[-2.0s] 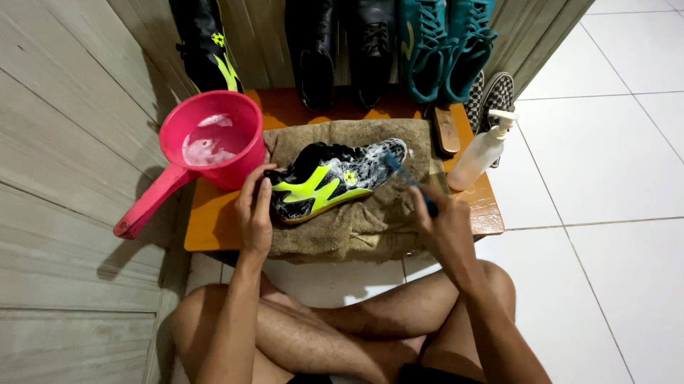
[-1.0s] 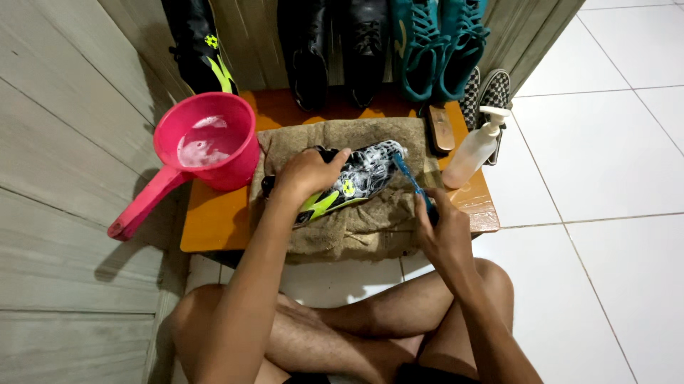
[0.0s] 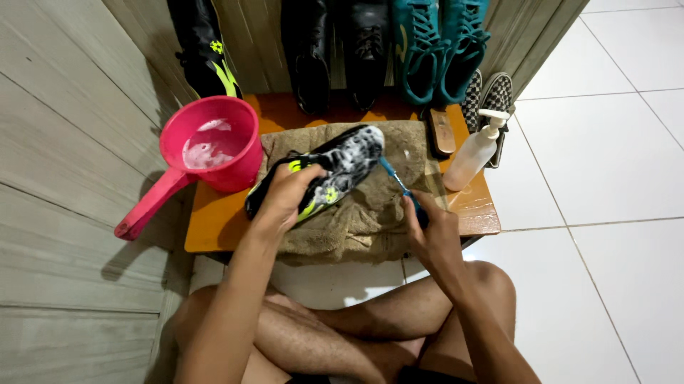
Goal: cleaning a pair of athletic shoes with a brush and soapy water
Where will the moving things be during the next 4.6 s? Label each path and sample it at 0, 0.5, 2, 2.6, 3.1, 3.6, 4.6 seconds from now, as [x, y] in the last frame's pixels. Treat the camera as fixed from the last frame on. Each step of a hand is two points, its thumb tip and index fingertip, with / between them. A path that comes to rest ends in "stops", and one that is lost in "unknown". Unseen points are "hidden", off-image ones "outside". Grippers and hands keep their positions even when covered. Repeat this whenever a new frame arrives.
black and neon yellow athletic shoe: [318, 173] [325, 185] [331, 194] [330, 193] [329, 191] [325, 185] [322, 183]
blue toothbrush: [402, 187] [403, 176] [386, 175] [364, 198] [389, 184] [404, 182] [402, 187]
left hand: [327, 175]/[320, 172] [339, 189]/[334, 185] [343, 202]/[332, 194] [341, 195]/[336, 189] [339, 192]/[336, 190] [325, 175]/[323, 178] [321, 170]/[316, 175]
right hand: [404, 198]/[401, 195] [402, 191]/[399, 179] [385, 189]/[387, 185] [374, 208]/[373, 195] [393, 190]/[392, 180] [403, 191]/[405, 181] [404, 196]/[408, 184]

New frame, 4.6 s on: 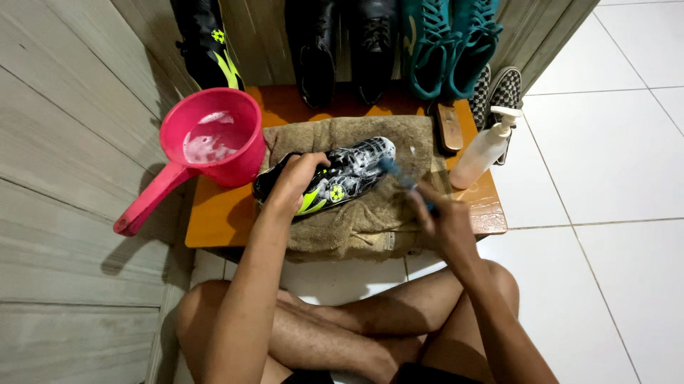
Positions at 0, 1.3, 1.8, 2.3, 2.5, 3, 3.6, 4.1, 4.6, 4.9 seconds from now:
black and neon yellow athletic shoe: [326, 178] [327, 177] [346, 187] [344, 164] [345, 170] [344, 173] [330, 150] [329, 148] [328, 144] [328, 136]
blue toothbrush: [408, 183] [414, 189] [449, 190] [430, 196] [410, 208] [395, 205] [348, 182] [373, 143] [353, 177] [350, 174]
left hand: [325, 165]/[320, 169] [326, 164]/[322, 170] [366, 176]/[343, 185] [360, 159]/[369, 148] [352, 169]/[365, 158] [342, 236]/[296, 167] [310, 187]/[283, 166] [309, 190]/[282, 172] [300, 182]/[286, 174] [285, 177]/[278, 170]
right hand: [410, 194]/[414, 181] [410, 199]/[412, 195] [451, 204]/[445, 193] [438, 208]/[429, 198] [413, 217]/[406, 207] [403, 216]/[399, 209] [353, 196]/[352, 184] [372, 162]/[371, 154] [354, 196]/[353, 191] [345, 197]/[345, 190]

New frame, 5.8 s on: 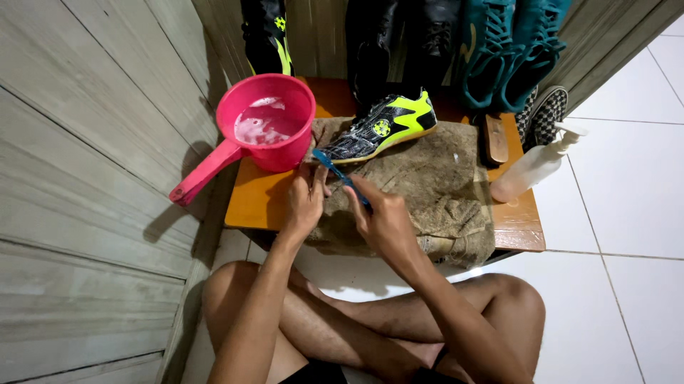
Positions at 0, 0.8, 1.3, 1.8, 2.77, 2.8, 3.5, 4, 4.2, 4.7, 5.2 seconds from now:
black and neon yellow athletic shoe: [376, 130] [376, 137] [381, 164] [379, 161] [378, 164] [379, 164] [374, 152] [372, 154] [372, 151] [370, 156] [368, 151]
blue toothbrush: [342, 177] [409, 151] [405, 161] [279, 119] [296, 97] [305, 95] [454, 163] [412, 181] [426, 164] [426, 152] [427, 170]
left hand: [322, 164]/[324, 173] [332, 169]/[323, 162] [341, 207]/[318, 185] [315, 196]/[314, 199] [317, 186]/[309, 167] [324, 188]/[307, 166] [359, 191]/[339, 164] [348, 181]/[329, 176] [348, 182]/[327, 173] [350, 185]/[326, 170] [342, 166]/[318, 165]
right hand: [348, 193]/[344, 182] [406, 167]/[406, 160] [406, 175]/[409, 168] [284, 114]/[292, 113] [309, 115]/[314, 105] [319, 115]/[324, 103] [457, 181]/[448, 177] [418, 195]/[415, 186] [426, 184]/[422, 170] [422, 171]/[422, 158] [420, 192]/[419, 178]

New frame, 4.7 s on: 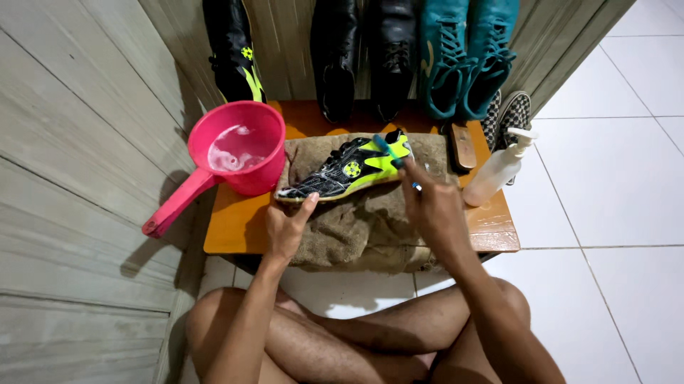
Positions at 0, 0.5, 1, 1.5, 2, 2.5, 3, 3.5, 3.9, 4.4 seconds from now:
blue toothbrush: [397, 161] [400, 177] [378, 195] [353, 198] [409, 169] [423, 160] [418, 167] [421, 171] stops
left hand: [328, 198]/[305, 185] [317, 181]/[296, 181] [309, 180]/[301, 187] [322, 184]/[301, 183] [324, 189]/[301, 185] [322, 194]/[300, 190] [321, 187]/[298, 183] [321, 186]/[298, 183] [319, 187]/[297, 185] [316, 182]/[301, 188]
right hand: [395, 179]/[393, 166] [396, 199]/[394, 186] [375, 218]/[377, 201] [362, 213]/[363, 196] [414, 182]/[413, 170] [425, 165]/[421, 155] [423, 179]/[420, 171] [421, 185]/[420, 175] [426, 190]/[427, 180] [420, 193]/[419, 178]

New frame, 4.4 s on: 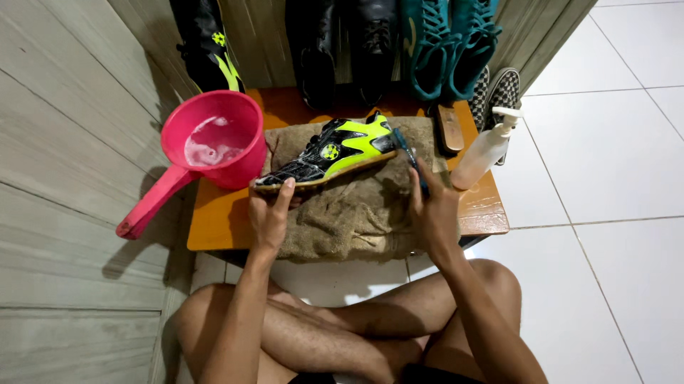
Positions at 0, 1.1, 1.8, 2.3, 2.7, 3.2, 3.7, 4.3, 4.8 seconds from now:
blue toothbrush: [410, 158] [409, 163] [397, 164] [378, 151] [357, 151] [397, 148] [396, 165] [354, 183] [371, 162]
right hand: [405, 178]/[404, 163] [403, 185]/[403, 169] [395, 181]/[397, 165] [373, 173]/[373, 155] [366, 163]/[365, 149] [392, 159]/[395, 149] [402, 181]/[401, 169] [360, 195]/[363, 174] [373, 184]/[371, 167]

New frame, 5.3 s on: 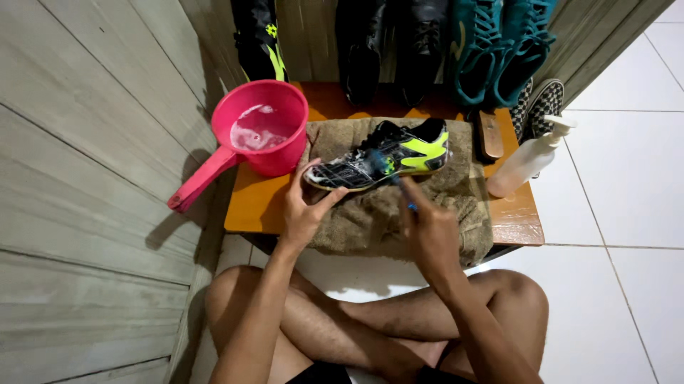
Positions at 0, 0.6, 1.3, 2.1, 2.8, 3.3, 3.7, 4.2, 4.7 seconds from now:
blue toothbrush: [394, 179] [361, 187] [363, 177] [396, 179] [384, 189] [400, 170] [387, 180] [427, 151] [433, 157]
left hand: [346, 187]/[319, 159] [353, 201]/[324, 162] [349, 197]/[324, 158] [345, 188]/[321, 159] [346, 180]/[326, 159] [345, 176]/[327, 163] [347, 175]/[328, 162] [351, 181]/[331, 161] [346, 174]/[326, 163]
right hand: [388, 205]/[389, 187] [356, 211]/[357, 193] [359, 213]/[353, 199] [398, 200]/[398, 181] [395, 208]/[396, 184] [401, 193]/[401, 174] [398, 194]/[399, 178] [421, 173]/[422, 152] [428, 177]/[431, 159]

